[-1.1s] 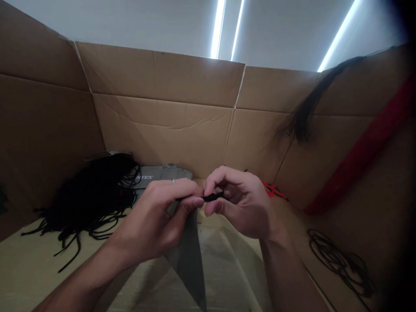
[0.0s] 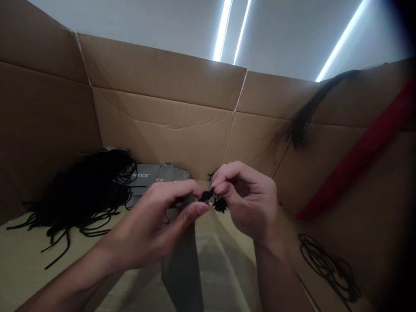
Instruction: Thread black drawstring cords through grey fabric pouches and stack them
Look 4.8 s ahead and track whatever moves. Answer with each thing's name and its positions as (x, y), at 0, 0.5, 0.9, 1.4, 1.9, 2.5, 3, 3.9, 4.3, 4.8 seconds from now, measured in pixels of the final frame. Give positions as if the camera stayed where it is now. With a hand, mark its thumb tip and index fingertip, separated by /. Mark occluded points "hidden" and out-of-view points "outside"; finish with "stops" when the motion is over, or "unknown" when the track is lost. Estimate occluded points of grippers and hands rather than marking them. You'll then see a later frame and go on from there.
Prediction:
grey INTEX fabric pouch: (181, 264) (165, 277) (190, 253) (198, 252) (186, 260) (169, 263) (175, 259) (162, 267) (170, 265) (167, 274)
black drawstring cord: (207, 195) (208, 194) (202, 187) (208, 194) (212, 207) (212, 216) (214, 203) (208, 207) (214, 203) (215, 206)
left hand: (207, 203)/(198, 215) (211, 195)/(197, 221) (203, 194)/(200, 212) (205, 199)/(199, 214) (198, 206)/(196, 225) (206, 218)/(200, 239) (205, 207)/(191, 232) (200, 213)/(195, 238) (205, 208)/(187, 236) (207, 214)/(205, 238)
right hand: (212, 179)/(215, 189) (208, 181)/(210, 197) (210, 178)/(210, 180) (198, 204)/(206, 194) (201, 226)/(210, 208) (209, 240)/(218, 216) (218, 189)/(221, 195) (214, 218)/(210, 202) (220, 189)/(222, 196) (213, 236)/(211, 192)

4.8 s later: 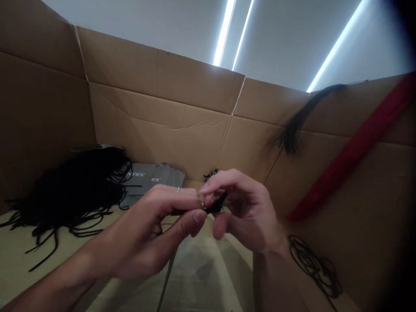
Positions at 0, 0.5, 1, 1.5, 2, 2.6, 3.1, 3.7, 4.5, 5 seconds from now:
grey INTEX fabric pouch: (169, 270) (170, 282) (189, 237) (188, 203) (193, 210) (198, 225) (197, 254) (198, 253) (207, 255) (190, 253)
black drawstring cord: (215, 206) (210, 207) (186, 170) (195, 175) (202, 181) (200, 180) (205, 184) (205, 189) (204, 186) (206, 192)
left hand: (206, 213)/(204, 236) (211, 218)/(217, 235) (186, 172)/(189, 191) (180, 178)/(189, 180) (193, 183)/(199, 182) (202, 187)/(204, 177) (207, 189)/(205, 193) (207, 191)/(208, 197) (208, 193)/(207, 194) (203, 196)/(200, 209)
right hand: (214, 233)/(212, 193) (227, 206)/(217, 201) (210, 187)/(207, 191) (204, 174)/(201, 175) (205, 186)/(209, 178) (207, 180)/(210, 176) (205, 187)/(214, 179) (209, 183)/(208, 183) (209, 180)/(201, 182) (213, 179)/(208, 189)

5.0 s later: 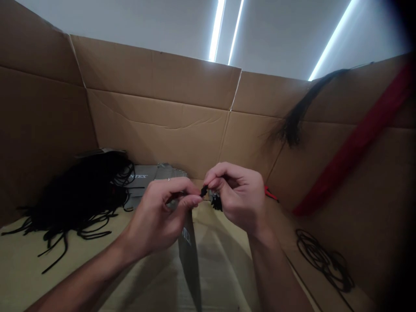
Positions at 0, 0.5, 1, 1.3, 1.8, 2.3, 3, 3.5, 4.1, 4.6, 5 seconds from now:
grey INTEX fabric pouch: (188, 251) (193, 259) (187, 260) (168, 259) (160, 245) (162, 221) (238, 157) (239, 233) (232, 249) stops
black drawstring cord: (203, 191) (203, 183) (207, 191) (204, 191) (190, 174) (160, 191) (251, 120) (212, 223) (202, 232) stops
left hand: (201, 194)/(198, 207) (205, 192)/(200, 206) (202, 191)/(201, 203) (204, 194)/(196, 203) (188, 178)/(183, 190) (169, 173)/(167, 171) (198, 197)/(196, 202) (202, 222)/(203, 222) (223, 201)/(219, 183) (224, 205)/(222, 190) (224, 204)/(222, 186)
right hand: (210, 177)/(204, 187) (211, 180)/(210, 167) (200, 192)/(199, 191) (198, 185)/(197, 194) (188, 200)/(189, 175) (191, 195)/(196, 196) (266, 165)/(265, 165) (239, 202)/(243, 204) (228, 193)/(229, 191) (220, 184)/(222, 183) (220, 182)/(222, 182)

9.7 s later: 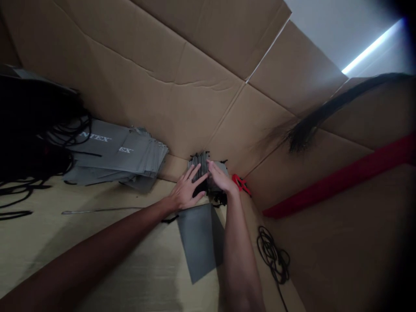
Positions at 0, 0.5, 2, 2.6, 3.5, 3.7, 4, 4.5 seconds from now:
grey INTEX fabric pouch: (200, 239) (200, 239) (213, 172) stops
left hand: (203, 192)/(208, 173) (201, 194)/(206, 178) (202, 194)/(205, 179) (215, 170)/(213, 162) (208, 172)/(207, 162) (206, 167)/(205, 155) (136, 142)/(131, 132) (17, 124)/outside
right hand: (205, 163)/(204, 160) (204, 180)/(205, 176) (216, 173)/(219, 168) (213, 175)/(215, 168) (215, 174)/(216, 169) (216, 172)/(218, 167) (191, 172)/(189, 168) (98, 196)/(100, 191)

